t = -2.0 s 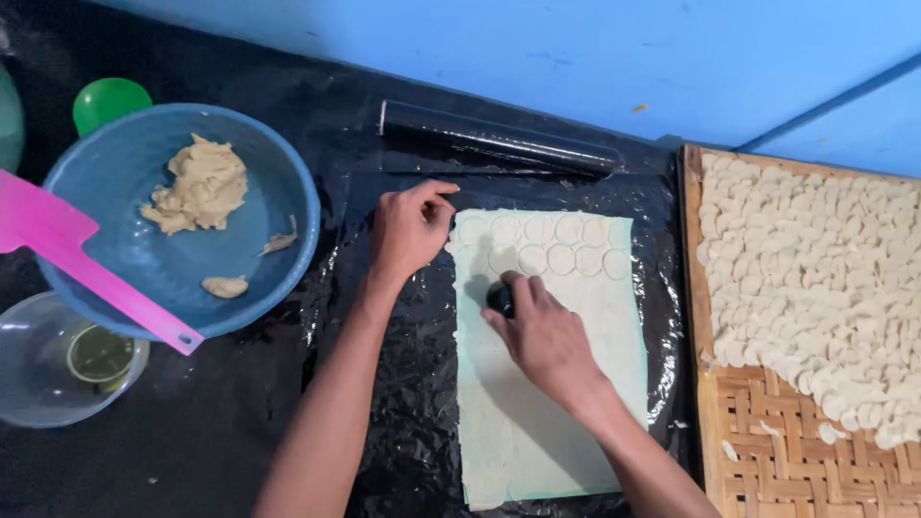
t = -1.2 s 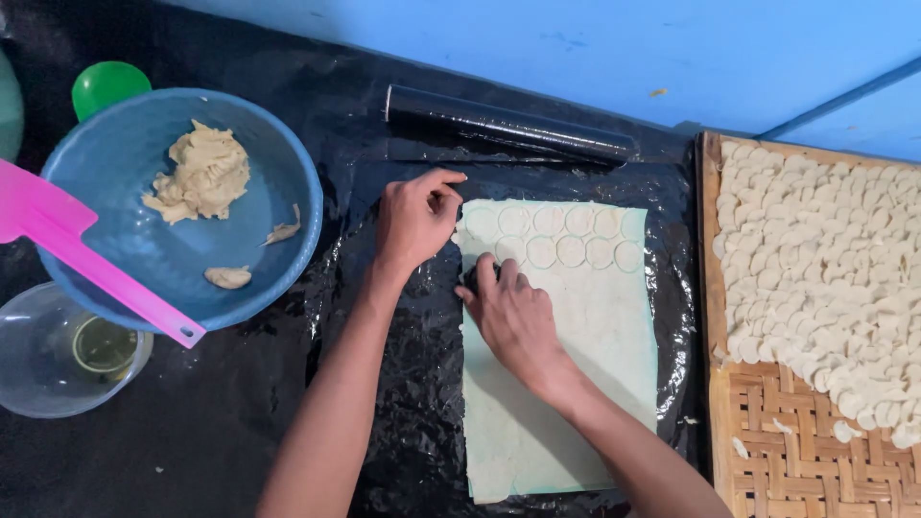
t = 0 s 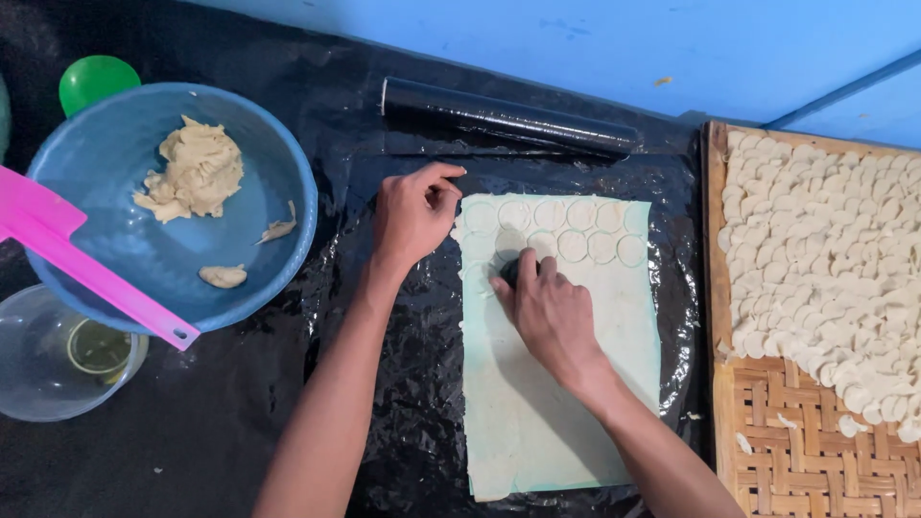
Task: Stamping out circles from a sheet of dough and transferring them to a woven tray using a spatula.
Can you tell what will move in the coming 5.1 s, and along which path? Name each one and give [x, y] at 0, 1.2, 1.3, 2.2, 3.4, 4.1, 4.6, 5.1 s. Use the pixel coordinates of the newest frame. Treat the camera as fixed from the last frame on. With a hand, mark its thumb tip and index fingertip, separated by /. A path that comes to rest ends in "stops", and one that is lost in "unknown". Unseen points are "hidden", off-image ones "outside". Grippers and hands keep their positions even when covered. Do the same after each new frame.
small black round cutter: [514, 273] [558, 277] [553, 274] [548, 268] [586, 276] [580, 272] [629, 279] [611, 274]
right hand: [493, 282]/[526, 265] [545, 291]/[568, 260] [539, 286]/[564, 255] [532, 279]/[563, 257] [573, 290]/[594, 259] [564, 278]/[591, 262] [611, 286]/[637, 262] [589, 277]/[623, 274]

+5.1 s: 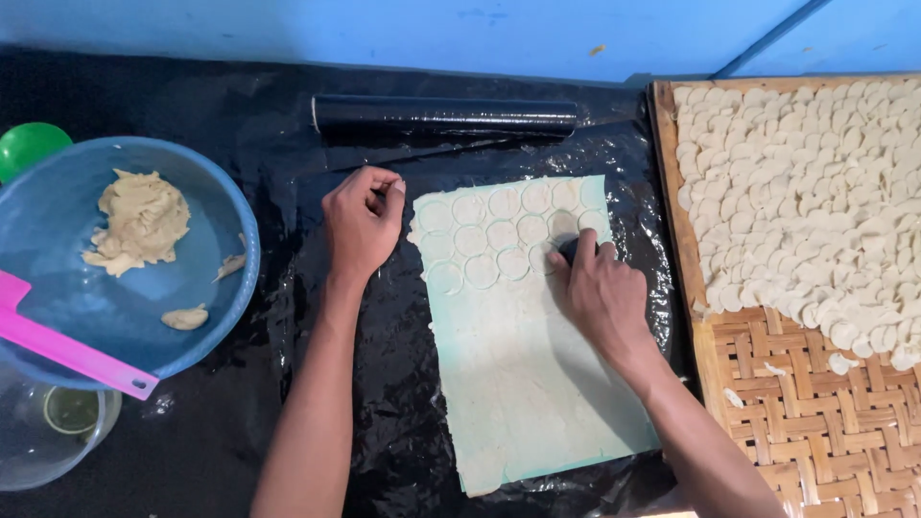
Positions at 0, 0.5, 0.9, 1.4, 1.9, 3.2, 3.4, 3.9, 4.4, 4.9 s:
small black round cutter: [571, 252] [569, 254] [632, 251] [600, 250] [596, 251] [604, 211] [606, 206] [638, 153] [464, 251] [447, 251]
dough sheet on green plastic: [531, 329] [531, 329] [531, 329] [531, 329] [531, 329] [528, 332] [531, 325] [538, 274] stops
small dough scrap: hidden hidden hidden hidden hidden hidden hidden [422, 172] [407, 177] [391, 182]
left hand: [398, 181]/[393, 182] [397, 182]/[392, 183] [396, 180]/[391, 181] [398, 179]/[393, 181] [397, 180]/[394, 179] [408, 265]/[409, 249] [409, 258]/[411, 243] [412, 194]/[411, 182] [387, 162]/[378, 167] [393, 166]/[390, 172]
right hand: [549, 258]/[584, 249] [550, 260]/[582, 240] [613, 256]/[641, 234] [578, 250]/[617, 250] [577, 251]/[614, 246] [623, 202]/[620, 205] [628, 193]/[632, 193] [641, 155]/[637, 162] [451, 272]/[473, 227] [435, 263]/[472, 245]

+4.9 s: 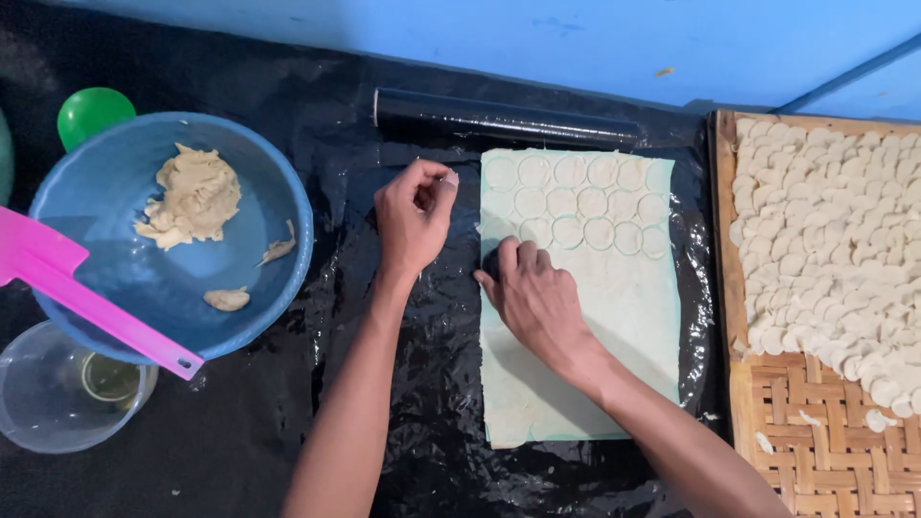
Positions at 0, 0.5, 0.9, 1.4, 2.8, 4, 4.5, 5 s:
small black round cutter: [494, 263] [494, 259] [496, 259] [504, 260] [530, 265] [562, 262] [563, 261] [570, 256]
left hand: [451, 174]/[447, 179] [396, 206]/[400, 192] [389, 228]/[375, 195] [458, 199]/[436, 218] [453, 205]/[430, 234] stops
right hand: [480, 274]/[519, 260] [475, 272]/[516, 251] [476, 271]/[515, 254] [488, 277]/[519, 257] [513, 271]/[547, 254] [548, 262]/[579, 263] [546, 275]/[572, 253] [561, 263]/[580, 257]

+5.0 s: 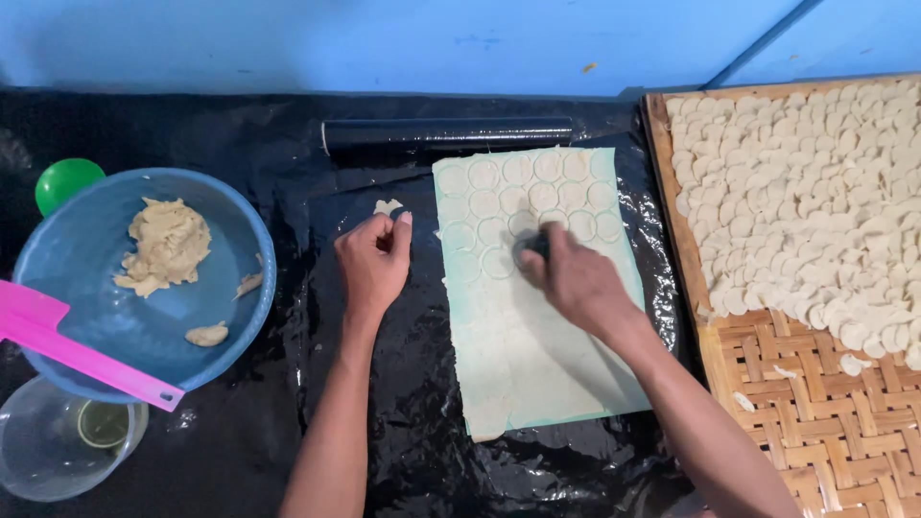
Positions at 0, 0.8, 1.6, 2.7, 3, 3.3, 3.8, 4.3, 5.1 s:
small black round cutter: [530, 248] [555, 249] [553, 242] [585, 248] [587, 246] [630, 245] [623, 252] [618, 250] [464, 300]
right hand: [521, 255]/[541, 247] [542, 252]/[574, 245] [539, 253]/[571, 243] [567, 258]/[599, 248] [569, 255]/[603, 245] [607, 252]/[640, 243] [601, 258]/[637, 254] [598, 258]/[632, 248] [448, 318]/[471, 287]

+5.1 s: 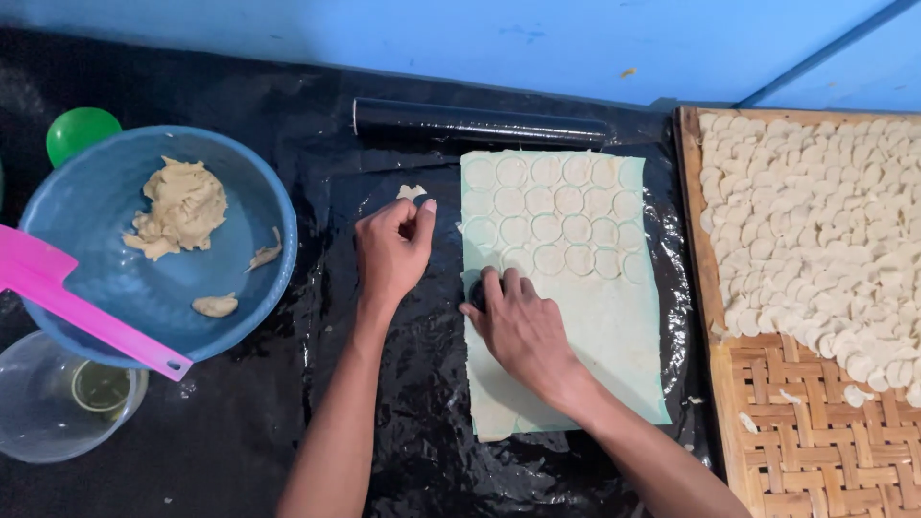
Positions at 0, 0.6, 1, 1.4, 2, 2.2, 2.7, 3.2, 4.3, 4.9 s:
small black round cutter: [481, 292] [482, 292] [532, 287] [522, 293] [514, 291] [515, 290] [574, 294] [546, 289] [546, 285] [583, 293]
right hand: [463, 309]/[489, 280] [465, 310]/[492, 279] [517, 296]/[546, 266] [506, 309]/[534, 277] [498, 301]/[527, 282] [501, 306]/[526, 281] [559, 307]/[584, 277] [529, 298]/[563, 285] [530, 295]/[561, 280] [568, 303]/[597, 279]

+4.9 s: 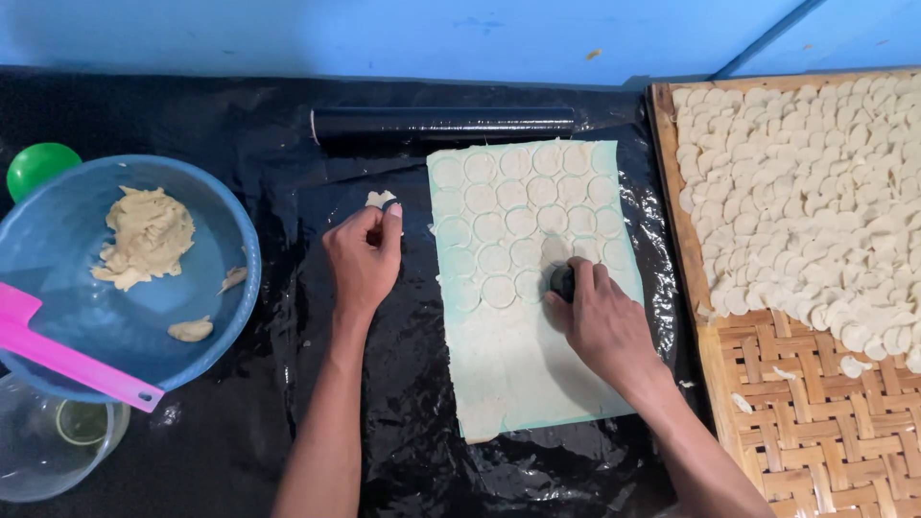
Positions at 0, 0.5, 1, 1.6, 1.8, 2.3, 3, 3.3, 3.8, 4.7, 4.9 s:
small black round cutter: [563, 282] [558, 276] [561, 273] [587, 273] [590, 275] [643, 271] [619, 278] [632, 313] [598, 312] [526, 309] [474, 305]
dough sheet on green plastic: [540, 285] [540, 285] [540, 285] [540, 285] [540, 285] [540, 285] [540, 285] [540, 285] [531, 294] [539, 259] [538, 257]
left hand: [395, 207]/[382, 234] [395, 205]/[382, 236] [395, 204]/[381, 232] [396, 205]/[385, 232] [397, 207]/[389, 230] [401, 205]/[391, 231] [403, 206]/[394, 229] [400, 201]/[394, 220] [424, 172]/[418, 179] [437, 170]/[435, 151] [437, 170]/[432, 148]
right hand: [548, 294]/[576, 267] [544, 284]/[571, 268] [552, 277]/[576, 268] [573, 273]/[609, 274] [573, 284]/[601, 268] [626, 273]/[655, 259] [602, 280]/[638, 279] [615, 318]/[652, 308] [560, 423]/[553, 411] [507, 323]/[537, 288] [460, 322]/[487, 284]

